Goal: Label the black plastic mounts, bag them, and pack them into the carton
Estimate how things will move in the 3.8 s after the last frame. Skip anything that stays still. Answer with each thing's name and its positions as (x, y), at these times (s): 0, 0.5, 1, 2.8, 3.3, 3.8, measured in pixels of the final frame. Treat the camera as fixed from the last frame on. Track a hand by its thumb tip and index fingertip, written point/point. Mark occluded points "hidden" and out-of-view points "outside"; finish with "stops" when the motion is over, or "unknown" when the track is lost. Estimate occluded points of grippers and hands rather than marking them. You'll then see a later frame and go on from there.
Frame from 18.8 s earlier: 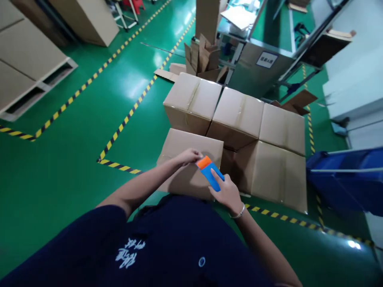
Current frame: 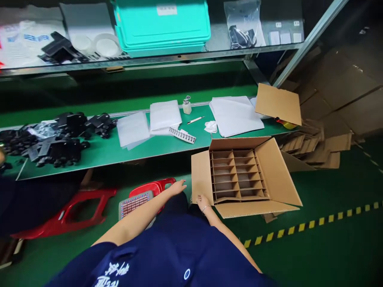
open carton with dividers: (241, 177) (240, 182) (236, 184) hidden hidden (184, 164)
left hand: (187, 186)/(186, 183) (194, 172)/(196, 170) (163, 155)/(166, 161) (163, 157)/(160, 161) (165, 153)/(161, 156) (143, 143)/(146, 135)
right hand: (191, 199)/(193, 195) (203, 199)/(206, 198) (219, 189)/(224, 192) unknown

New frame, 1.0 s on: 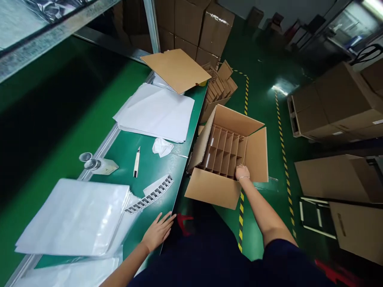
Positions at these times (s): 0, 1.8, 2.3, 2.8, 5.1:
open carton with dividers: (226, 155) hidden hidden (200, 203) hidden
left hand: (167, 229)/(175, 225) (167, 228)/(170, 234) (166, 226)/(167, 232) (124, 268)/(110, 262) outside

